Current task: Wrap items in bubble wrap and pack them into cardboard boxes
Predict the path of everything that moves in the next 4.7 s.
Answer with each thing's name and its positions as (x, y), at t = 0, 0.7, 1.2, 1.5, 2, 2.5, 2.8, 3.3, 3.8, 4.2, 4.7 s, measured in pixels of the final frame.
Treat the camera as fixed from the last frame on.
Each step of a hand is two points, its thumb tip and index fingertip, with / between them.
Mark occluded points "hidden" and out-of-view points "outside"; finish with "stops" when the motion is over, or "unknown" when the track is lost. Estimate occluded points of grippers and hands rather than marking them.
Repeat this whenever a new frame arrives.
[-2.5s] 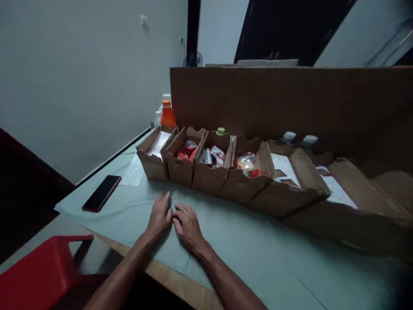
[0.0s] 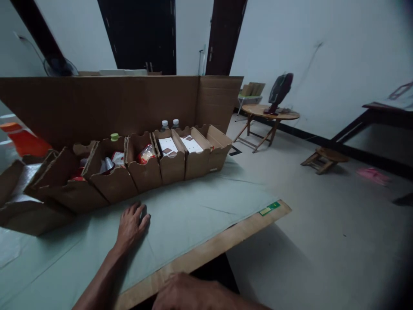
open cardboard box with red snack packets: (216, 146) (216, 146) (216, 146) (216, 146) (218, 147) (217, 167) (216, 191) (215, 195) (214, 190) (211, 184) (211, 184)
bubble wrap sheet: hidden hidden hidden hidden hidden hidden hidden (218, 190) (198, 191) (178, 193) (154, 223)
left hand: (146, 213)/(145, 206) (146, 212)/(145, 204) (145, 213)/(144, 206) (145, 215)/(144, 208) (145, 217)/(143, 210) (145, 215)/(143, 209) (149, 213)/(148, 208) (195, 222)/(179, 195) (188, 217)/(183, 200) (170, 216)/(167, 202) (162, 218)/(160, 210)

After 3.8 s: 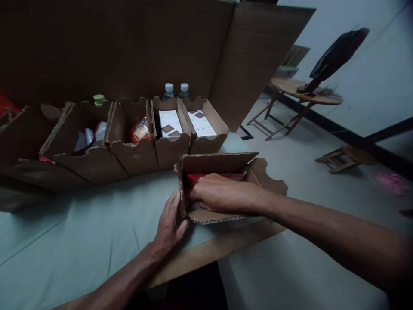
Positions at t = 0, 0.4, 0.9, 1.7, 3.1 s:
bubble wrap sheet: (204, 203) (173, 209) (141, 224) (176, 208) (147, 250)
left hand: (185, 215)/(182, 193) (160, 226)/(160, 201) (150, 223)/(151, 207) (188, 208)/(187, 194) (118, 263)/(131, 242)
right hand: (202, 199)/(200, 204) (210, 236)/(188, 223) (264, 225)/(260, 215) (253, 191)/(256, 180) (164, 232)/(164, 234)

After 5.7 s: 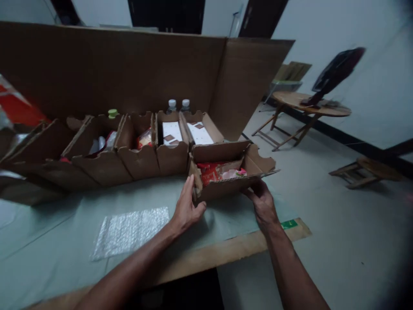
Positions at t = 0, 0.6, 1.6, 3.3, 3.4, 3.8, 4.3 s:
bubble wrap sheet: (131, 231) (131, 229) (128, 222) (109, 233) stops
bubble wrap sheet: hidden hidden hidden hidden hidden (103, 183) (89, 248)
left hand: (203, 205)/(195, 177) (118, 240)/(123, 229) (114, 229)/(115, 203) (101, 229)/(99, 213) (101, 229)/(99, 214) (96, 237)/(89, 219) (95, 245)/(114, 216)
right hand: (245, 188)/(252, 177) (138, 242)/(131, 234) (153, 208)/(158, 202) unknown

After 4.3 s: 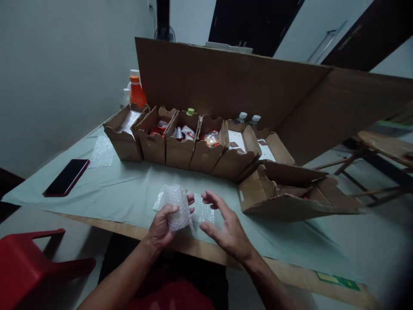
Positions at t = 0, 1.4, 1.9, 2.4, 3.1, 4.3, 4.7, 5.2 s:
bubble wrap sheet: (176, 207) (200, 214) (190, 210) (190, 210) (190, 210) (190, 210) hidden hidden
bubble wrap sheet: hidden hidden hidden hidden (192, 216) (208, 207) (196, 198) (195, 201)
left hand: (179, 207)/(186, 193) (168, 203)/(172, 192) (189, 221)/(195, 208) (188, 221)/(195, 208) (187, 223)/(186, 200) (192, 209)/(199, 189) (162, 187)/(162, 183) (189, 215)/(195, 201)
right hand: (197, 222)/(201, 195) (239, 211)/(237, 202) (235, 142)/(234, 147) (227, 138)/(236, 146) (197, 207)/(193, 222) (210, 206)/(205, 200) (233, 199)/(231, 199) (226, 157)/(220, 154)

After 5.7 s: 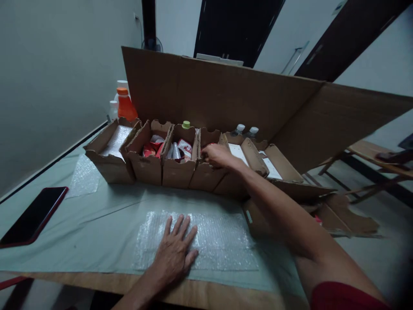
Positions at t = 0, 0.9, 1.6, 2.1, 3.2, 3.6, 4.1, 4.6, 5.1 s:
bubble wrap sheet: hidden (187, 262) (202, 276) (199, 243) (198, 242) (198, 242) (198, 242) (198, 242) hidden
bubble wrap sheet: (174, 152) (174, 152) (174, 152) (174, 152) (208, 200) (196, 261) (196, 275) (192, 279) (201, 242)
left hand: (196, 250)/(197, 228) (184, 259)/(185, 249) (171, 271)/(169, 262) (177, 252)/(185, 238) (179, 258)/(168, 227) (193, 272)/(178, 231) (182, 272)/(181, 257) (173, 286)/(171, 264) (179, 245)/(185, 223)

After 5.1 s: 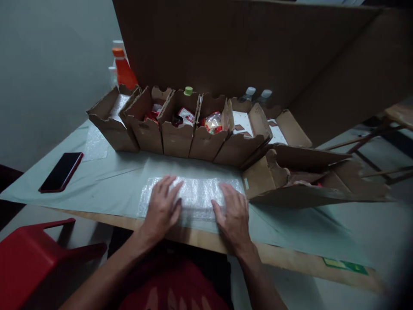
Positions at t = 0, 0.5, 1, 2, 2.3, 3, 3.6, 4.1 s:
bubble wrap sheet: (197, 198) (188, 197) (188, 197) (188, 197) (188, 197) hidden hidden hidden
bubble wrap sheet: hidden (151, 105) (173, 145) (223, 234) (228, 247) (197, 199) stops
left hand: (177, 198)/(182, 181) (191, 215)/(194, 193) (199, 210)/(194, 193) (188, 210)/(192, 193) (212, 263)/(218, 240) (179, 200)/(184, 185) (192, 213)/(193, 192) (195, 211)/(197, 192)
right hand: (215, 199)/(218, 184) (208, 166)/(204, 163) (150, 107)/(152, 104) (268, 214)/(262, 217) (270, 227)/(264, 224) (226, 211)/(224, 201) (156, 124)/(152, 125) unknown

